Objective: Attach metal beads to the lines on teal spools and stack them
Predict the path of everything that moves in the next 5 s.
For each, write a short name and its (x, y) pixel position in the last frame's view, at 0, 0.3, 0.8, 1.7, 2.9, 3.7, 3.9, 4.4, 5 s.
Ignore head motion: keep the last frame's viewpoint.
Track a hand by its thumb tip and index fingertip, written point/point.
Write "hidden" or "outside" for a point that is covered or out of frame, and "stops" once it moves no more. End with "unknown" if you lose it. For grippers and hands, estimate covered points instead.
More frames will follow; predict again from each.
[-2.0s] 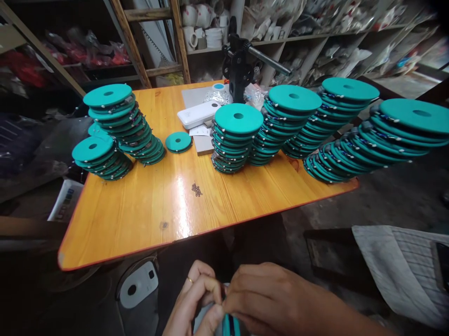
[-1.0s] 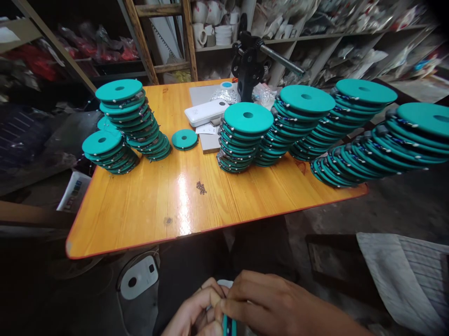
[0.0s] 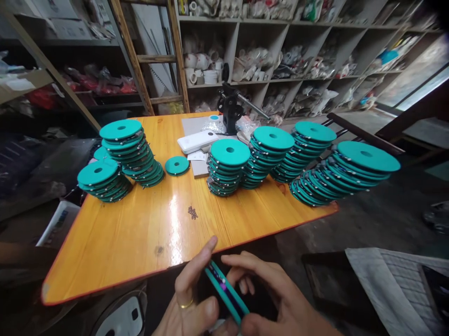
teal spool with line: (227, 292) (248, 189) (231, 148) stops
teal spool with line: (121, 129) (121, 129) (121, 129) (120, 160) (236, 213) stops
left hand: (226, 315)/(210, 284) (192, 254)/(162, 216) (175, 231)/(159, 206) (98, 225)/(136, 216) (193, 226)/(192, 227) (195, 223)/(194, 230) (210, 226)/(206, 232) (212, 229)/(204, 230) (212, 232)/(203, 232)
right hand: outside/(230, 262) (261, 218)/(255, 195) (234, 159)/(223, 147) (111, 186)/(101, 171) (220, 231)/(213, 237) (223, 228)/(219, 237) (224, 227)/(221, 236) (222, 232)/(222, 240) (223, 232)/(222, 240)

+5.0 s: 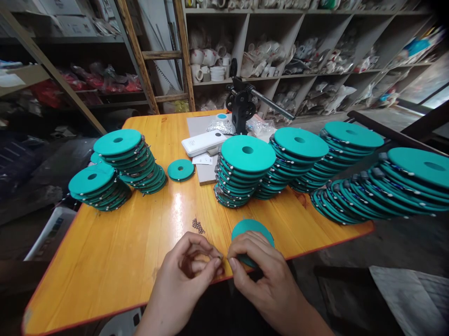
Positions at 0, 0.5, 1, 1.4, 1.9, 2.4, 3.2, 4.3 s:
left hand: (220, 257)/(210, 254) (217, 253)/(203, 255) (215, 255)/(197, 259) (232, 261)/(238, 262) (233, 258)/(239, 258) (231, 258)/(238, 259) (231, 258)/(238, 258) (222, 268)/(228, 280)
right hand: (235, 258)/(233, 269) (224, 267)/(217, 257) (228, 264)/(222, 259) (237, 262)/(231, 263) (246, 255)/(244, 260) (247, 261)/(245, 264) (247, 262)/(245, 265) (248, 269)/(238, 268)

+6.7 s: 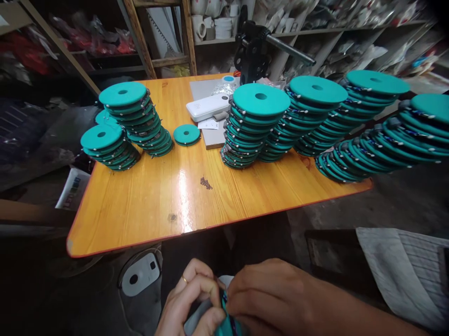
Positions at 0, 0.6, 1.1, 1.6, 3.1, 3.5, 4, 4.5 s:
teal spool with line: (227, 319) (224, 319) (226, 313) (237, 251) (183, 157) stops
teal spool with line: (187, 134) (187, 134) (187, 134) (187, 134) (181, 129) (170, 150) (250, 190) (255, 188)
right hand: (241, 326)/(235, 318) (243, 335)/(227, 326) outside/(225, 328) (252, 296)/(238, 220) (171, 130)/(179, 122) (160, 162)/(157, 153) (260, 208)/(245, 200) (224, 206)/(218, 212)

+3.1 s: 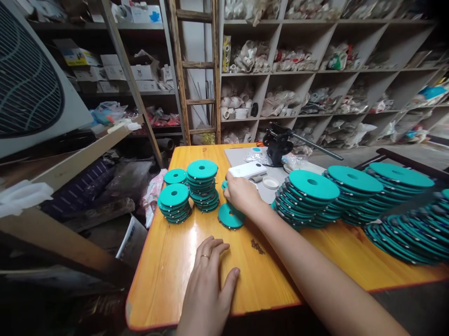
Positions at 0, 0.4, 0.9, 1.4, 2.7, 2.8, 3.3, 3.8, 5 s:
teal spool with line: (227, 188) (231, 211) (308, 261) (312, 258) stops
left hand: (230, 266)/(231, 248) (220, 246)/(216, 233) (272, 286)/(275, 290) (266, 271)/(272, 268) (244, 268)/(243, 276) (246, 270)/(245, 279) (286, 278)/(282, 282) (286, 278)/(280, 281) (285, 274)/(270, 282)
right hand: (224, 190)/(228, 183) (234, 225)/(231, 216) (333, 288)/(315, 275) (296, 281)/(291, 287) (290, 273)/(293, 278) (291, 273)/(293, 279) (296, 273)/(301, 283) (296, 275)/(300, 285) (300, 282)/(293, 275)

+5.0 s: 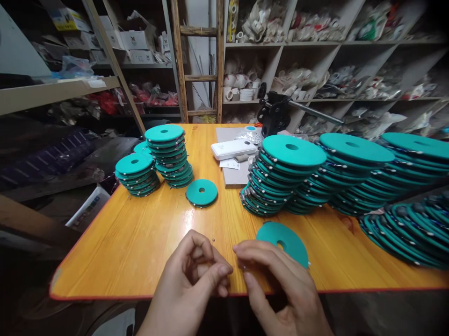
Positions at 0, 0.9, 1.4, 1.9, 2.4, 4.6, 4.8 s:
teal spool with line: (282, 245) (282, 245) (282, 245) (282, 245) (282, 245) outside outside
left hand: (232, 257)/(212, 265) (251, 268)/(258, 272) (249, 264)/(257, 271) (248, 265)/(257, 272) (249, 265)/(252, 277) outside outside
right hand: (249, 270)/(240, 260) (266, 262)/(267, 269) (273, 260)/(270, 267) (268, 267)/(268, 268) (269, 266)/(266, 270) outside outside

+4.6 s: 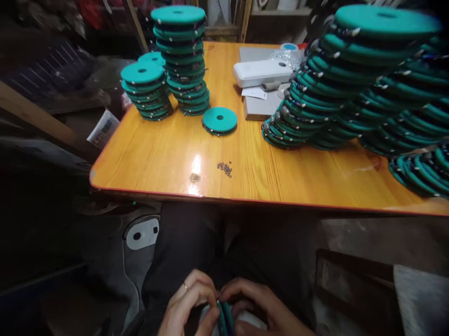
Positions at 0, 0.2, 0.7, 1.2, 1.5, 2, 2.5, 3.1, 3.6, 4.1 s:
teal spool with line: (225, 319) (229, 323) (231, 318) outside outside outside outside outside outside (226, 313)
left hand: (215, 300)/(213, 314) (211, 309)/(216, 319) (216, 290)/(219, 299) (220, 319)/(223, 322) (223, 324)/(220, 329) (220, 322)/(217, 329) (228, 323)/(220, 334) outside outside outside/(227, 275)
right hand: (230, 333)/(220, 306) (236, 303)/(219, 302) outside/(226, 281) (237, 315)/(225, 318) (237, 320)/(227, 327) (242, 314)/(231, 308) outside outside/(225, 334) outside/(226, 335) outside/(241, 273)

